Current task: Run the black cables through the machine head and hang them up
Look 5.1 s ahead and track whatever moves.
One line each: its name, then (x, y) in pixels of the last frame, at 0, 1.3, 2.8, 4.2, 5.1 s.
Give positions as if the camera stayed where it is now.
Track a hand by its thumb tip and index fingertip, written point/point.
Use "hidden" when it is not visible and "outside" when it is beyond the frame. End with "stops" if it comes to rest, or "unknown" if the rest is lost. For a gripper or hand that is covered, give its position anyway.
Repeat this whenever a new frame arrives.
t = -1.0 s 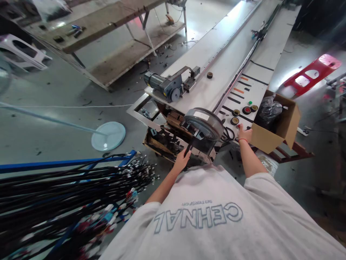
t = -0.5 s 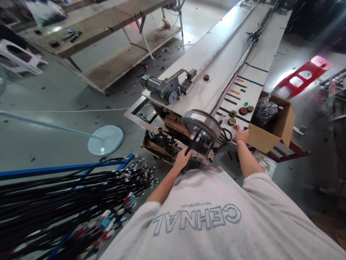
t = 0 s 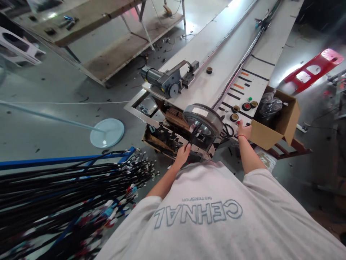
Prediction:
left hand: (190, 144)/(191, 150) (186, 159)/(183, 162) (190, 139)/(192, 147) (193, 133)/(191, 130) (193, 130)/(188, 131)

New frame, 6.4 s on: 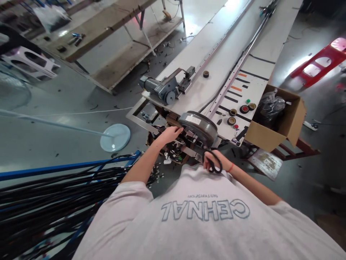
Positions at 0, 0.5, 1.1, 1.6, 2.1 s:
black cable harness with connectors: (224, 85) (220, 87) (212, 104) (209, 109) (182, 149)
black scissors: (211, 159) (227, 126) stops
left hand: (183, 129)/(180, 135) (179, 137)/(172, 145) (179, 166)/(183, 166) (166, 174)/(168, 174) (174, 161)/(177, 163)
right hand: (204, 147)/(207, 159) (203, 135)/(203, 144) (180, 147)/(183, 150) (162, 193)/(164, 191) (187, 147)/(184, 149)

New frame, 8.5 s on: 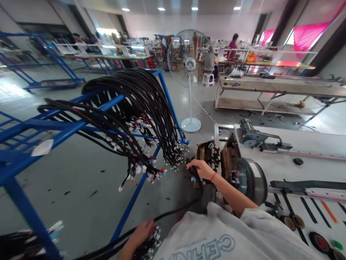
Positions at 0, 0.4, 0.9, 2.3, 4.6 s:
black cable harness with connectors: (165, 214) (205, 185) (236, 159) (213, 183) (227, 185)
left hand: (161, 207)/(160, 217) (193, 144)/(197, 144) (239, 165)/(235, 171) (211, 182)/(208, 187) (240, 185)/(244, 187)
right hand: (196, 170)/(187, 172) (215, 217)/(215, 226) (251, 147)/(248, 151) (242, 181)/(243, 182) (272, 198)/(263, 202)

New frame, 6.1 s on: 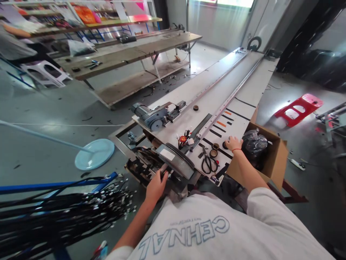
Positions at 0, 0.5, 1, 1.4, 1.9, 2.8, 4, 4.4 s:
black cable harness with connectors: (163, 172) (157, 186) (152, 195) (149, 203) (166, 175) (164, 179) (165, 181) (152, 196)
black scissors: (208, 161) (208, 161) (208, 161) (207, 160) (207, 153) stops
left hand: (167, 173)/(163, 170) (160, 188)/(159, 193) unknown
right hand: (227, 140)/(229, 139) (224, 142)/(229, 140) (226, 142)/(230, 139) (202, 167)/(201, 159) (219, 161)/(224, 159) (222, 157)/(232, 160) stops

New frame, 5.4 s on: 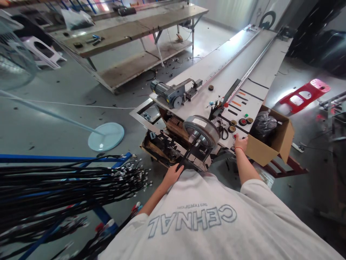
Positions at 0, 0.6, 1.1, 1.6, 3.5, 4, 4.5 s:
black cable harness with connectors: (183, 161) (185, 154) (187, 152) (185, 157) (191, 143) (192, 142) (189, 136)
left hand: (183, 166)/(183, 170) (189, 155)/(188, 157) (187, 157)/(186, 161) (173, 176)/(172, 180) (187, 146)/(189, 149) (194, 139)/(194, 146) (187, 133)/(183, 133)
right hand: (238, 133)/(246, 137) (237, 134)/(246, 137) (237, 134)/(245, 137) (237, 134)/(245, 137) (209, 114)/(209, 112) unknown

